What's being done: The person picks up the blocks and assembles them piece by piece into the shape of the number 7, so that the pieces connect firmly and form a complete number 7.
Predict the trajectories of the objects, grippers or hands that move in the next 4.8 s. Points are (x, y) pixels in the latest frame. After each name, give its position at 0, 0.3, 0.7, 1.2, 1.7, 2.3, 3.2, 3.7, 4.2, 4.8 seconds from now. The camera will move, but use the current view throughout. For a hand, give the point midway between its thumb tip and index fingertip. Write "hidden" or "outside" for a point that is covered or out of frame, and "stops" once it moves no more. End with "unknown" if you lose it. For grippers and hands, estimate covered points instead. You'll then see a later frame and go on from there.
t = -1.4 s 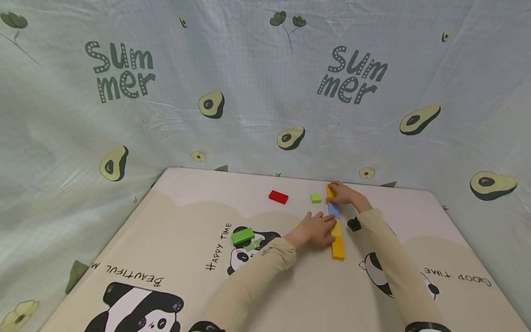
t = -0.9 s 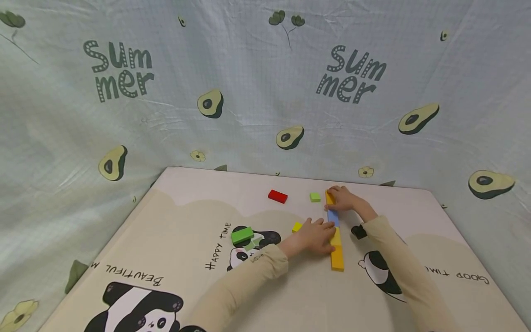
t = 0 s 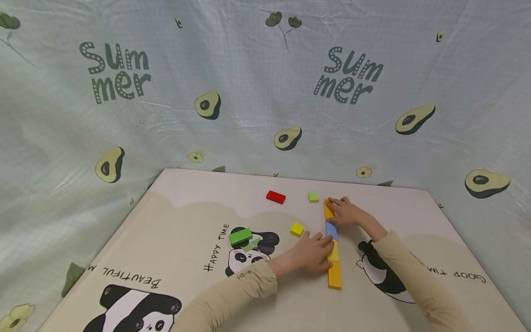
small light green block: (314, 197) (314, 197) (314, 197) (314, 197) (312, 198) (311, 197) (316, 196) (325, 191) (328, 194) (328, 194)
right hand: (322, 211) (323, 210) (319, 202) (310, 198) (305, 200) (303, 200) (312, 196) (320, 191) (326, 194) (325, 193)

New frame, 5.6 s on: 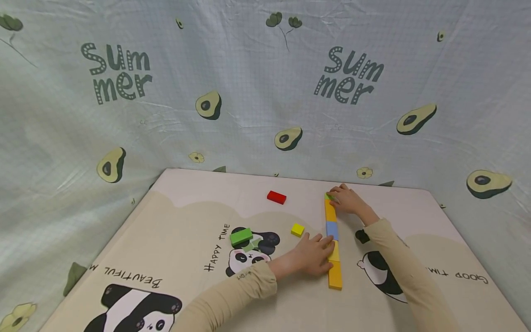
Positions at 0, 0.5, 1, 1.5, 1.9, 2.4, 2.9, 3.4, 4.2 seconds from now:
left hand: (331, 255) (331, 255) (331, 255) (331, 256) (328, 256) (318, 249) (301, 240) (296, 235) (294, 232)
right hand: (325, 198) (325, 202) (326, 208) stops

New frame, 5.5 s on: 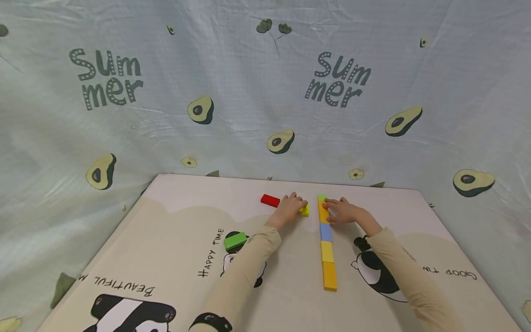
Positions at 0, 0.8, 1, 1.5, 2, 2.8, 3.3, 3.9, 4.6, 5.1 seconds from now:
small bright yellow block: (304, 210) (311, 210) (310, 207) (310, 205) (314, 199) stops

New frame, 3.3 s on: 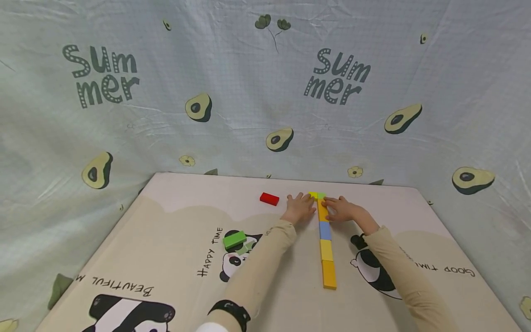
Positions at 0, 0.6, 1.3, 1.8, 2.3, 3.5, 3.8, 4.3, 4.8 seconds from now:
left hand: (311, 204) (304, 207) (273, 205) (264, 204) (263, 206) (268, 200) (269, 200) (268, 196) (270, 195)

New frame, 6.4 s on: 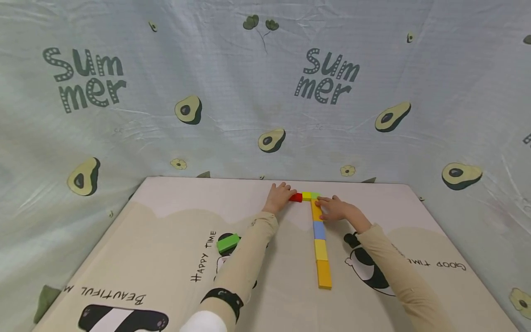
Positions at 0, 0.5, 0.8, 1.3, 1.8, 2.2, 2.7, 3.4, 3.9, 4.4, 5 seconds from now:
left hand: (289, 196) (286, 200) (286, 202) (286, 201) (287, 201) (287, 200) (280, 210) (264, 231) (246, 242) (228, 246) (227, 247)

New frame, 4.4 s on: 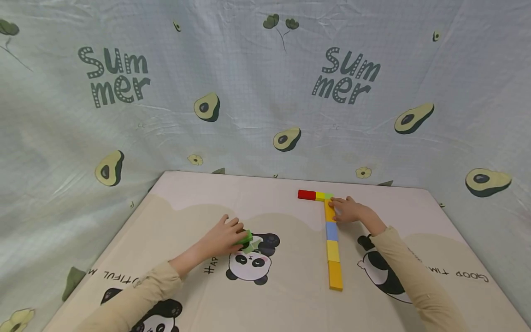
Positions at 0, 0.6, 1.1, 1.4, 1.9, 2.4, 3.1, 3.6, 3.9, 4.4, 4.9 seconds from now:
green rectangular block: (246, 236) (246, 236) (246, 236) (250, 237) (258, 233) (266, 222) (276, 203) (284, 191) (286, 193) (292, 193) (293, 193)
left hand: (241, 241) (240, 242) (241, 241) (244, 241) (252, 235) (260, 223) (270, 201) (278, 190) (280, 191) (285, 190) (287, 192)

